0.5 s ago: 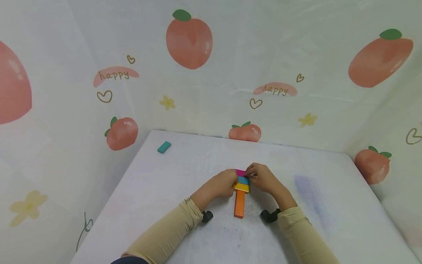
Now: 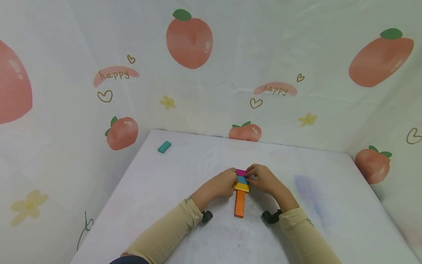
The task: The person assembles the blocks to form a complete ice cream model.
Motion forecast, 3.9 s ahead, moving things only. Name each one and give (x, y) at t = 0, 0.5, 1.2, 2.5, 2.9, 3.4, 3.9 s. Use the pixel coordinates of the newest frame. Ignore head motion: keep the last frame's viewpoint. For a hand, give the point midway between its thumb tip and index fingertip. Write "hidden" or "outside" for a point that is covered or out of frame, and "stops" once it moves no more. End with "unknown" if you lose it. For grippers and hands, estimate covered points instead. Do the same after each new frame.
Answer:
left hand: (234, 189) (234, 189) (234, 190) (222, 179) (188, 158) (157, 149) (156, 151)

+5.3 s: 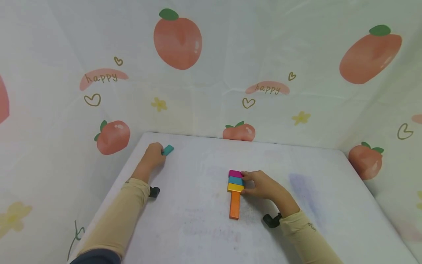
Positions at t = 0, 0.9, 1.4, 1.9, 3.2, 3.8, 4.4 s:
teal rectangular block: (167, 150) (200, 155) (211, 158) (220, 161) (234, 167) (237, 168) (239, 168)
left hand: (160, 154) (191, 159) (203, 161) (212, 164) (227, 167) (229, 167) (232, 168)

